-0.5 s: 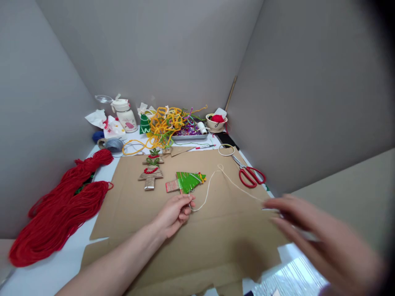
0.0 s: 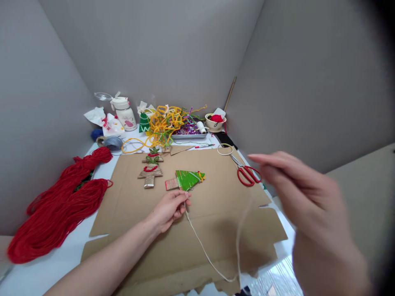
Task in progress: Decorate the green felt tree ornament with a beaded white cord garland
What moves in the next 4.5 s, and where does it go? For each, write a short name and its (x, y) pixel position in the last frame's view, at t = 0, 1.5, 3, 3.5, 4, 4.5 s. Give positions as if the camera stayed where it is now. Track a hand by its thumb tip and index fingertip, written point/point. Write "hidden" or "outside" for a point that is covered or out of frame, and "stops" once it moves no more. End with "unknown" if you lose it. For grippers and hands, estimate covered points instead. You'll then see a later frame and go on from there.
white cord: (219, 272) (217, 259) (211, 185) (201, 191) (194, 191) (194, 191)
left hand: (191, 194)/(189, 197) (188, 187)/(186, 194) (145, 183)/(142, 181) (184, 194)/(193, 190) (190, 191)/(193, 186) (190, 188)/(191, 189)

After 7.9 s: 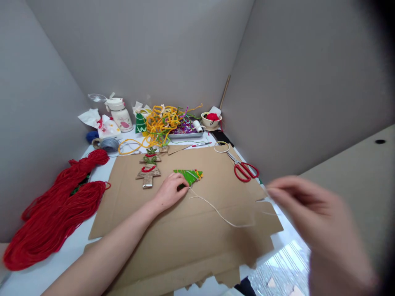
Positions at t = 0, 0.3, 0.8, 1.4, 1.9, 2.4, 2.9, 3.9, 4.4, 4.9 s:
green felt tree ornament: (188, 176) (188, 176) (188, 175) (188, 175) (188, 176) (188, 175) (187, 176) (187, 176) (184, 180) (184, 167)
white cord: (228, 222) (201, 200) (222, 196) (222, 196) (211, 202) stops
red-handled scissors: (241, 167) (241, 167) (241, 167) (241, 167) (238, 167) (233, 182) (213, 194) (216, 180) (231, 168) (234, 168)
left hand: (187, 187)/(189, 188) (187, 186)/(189, 188) (188, 187)/(189, 188) (189, 188)/(190, 187) (188, 190)/(191, 189) (186, 190)/(189, 189) (184, 191)/(187, 190) (186, 198)/(189, 197) (172, 191)/(176, 182) (175, 181)/(176, 172)
right hand: (249, 195)/(246, 195) (206, 200)/(206, 201) (192, 187)/(192, 190) (190, 188)/(189, 191) (242, 169)/(246, 169) (232, 189)/(232, 179) (215, 197)/(210, 187) (219, 182)/(218, 174) (231, 170)/(236, 170) (215, 172)/(212, 170)

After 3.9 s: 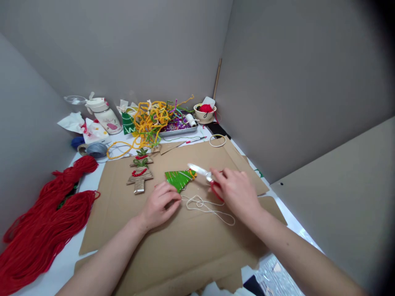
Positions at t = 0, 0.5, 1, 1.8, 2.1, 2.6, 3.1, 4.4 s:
green felt tree ornament: (178, 178) (177, 182) (175, 168) (182, 147) (190, 154) (187, 159) (189, 157) (189, 155)
red-handled scissors: (211, 179) (228, 163) (231, 163) stops
left hand: (179, 202)/(182, 201) (165, 195)/(169, 185) (166, 184)/(167, 174) (183, 162)/(186, 159) (187, 170)/(190, 165) (180, 162)/(181, 161) (178, 160)/(183, 158) (188, 167)/(189, 166)
right hand: (214, 182)/(214, 173) (228, 165)/(234, 165) (209, 171)/(206, 168) (203, 151)/(200, 149) (200, 156)/(197, 157) (197, 161)/(195, 162) (198, 160)/(196, 161) (193, 166)/(191, 166)

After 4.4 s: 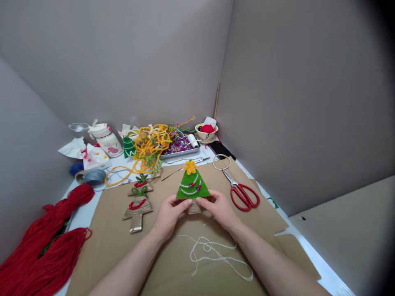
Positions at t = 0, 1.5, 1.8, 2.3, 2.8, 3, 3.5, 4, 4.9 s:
green felt tree ornament: (192, 185) (172, 177) (183, 181) (188, 193) stops
left hand: (192, 201)/(192, 199) (175, 191)/(178, 189) (182, 196)/(182, 191) (183, 202)/(185, 198) (188, 210)/(187, 186) (173, 192)/(186, 188) (179, 194)/(184, 184) (173, 190)/(178, 185) (175, 191)/(178, 186)
right hand: (197, 199)/(195, 198) (206, 191)/(199, 192) (204, 192)/(200, 188) (203, 195)/(200, 188) (202, 197)/(198, 195) stops

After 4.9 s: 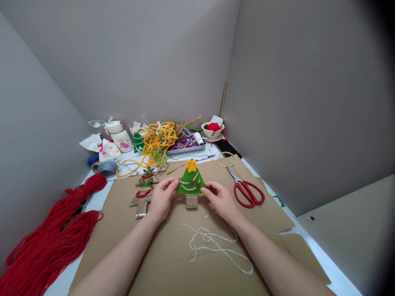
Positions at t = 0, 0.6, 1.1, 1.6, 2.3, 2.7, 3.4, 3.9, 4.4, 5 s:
left hand: (178, 180)/(181, 177) (184, 185)/(183, 184) (177, 181)/(178, 177) (180, 183)/(179, 173) (185, 187)/(190, 182) (176, 180)/(184, 179) (184, 185)/(186, 183) (179, 180)/(183, 176) (177, 180)/(183, 176) (185, 187)/(185, 186)

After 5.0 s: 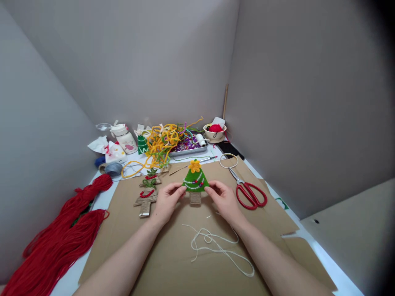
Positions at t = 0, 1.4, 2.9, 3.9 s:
green felt tree ornament: (195, 180) (195, 181) (192, 168) (194, 166)
tangle of yellow yarn: (162, 140) (162, 140) hidden (194, 113)
right hand: (206, 187)/(204, 187) (205, 187)/(204, 188) (203, 172)/(201, 174) (207, 170)/(204, 172)

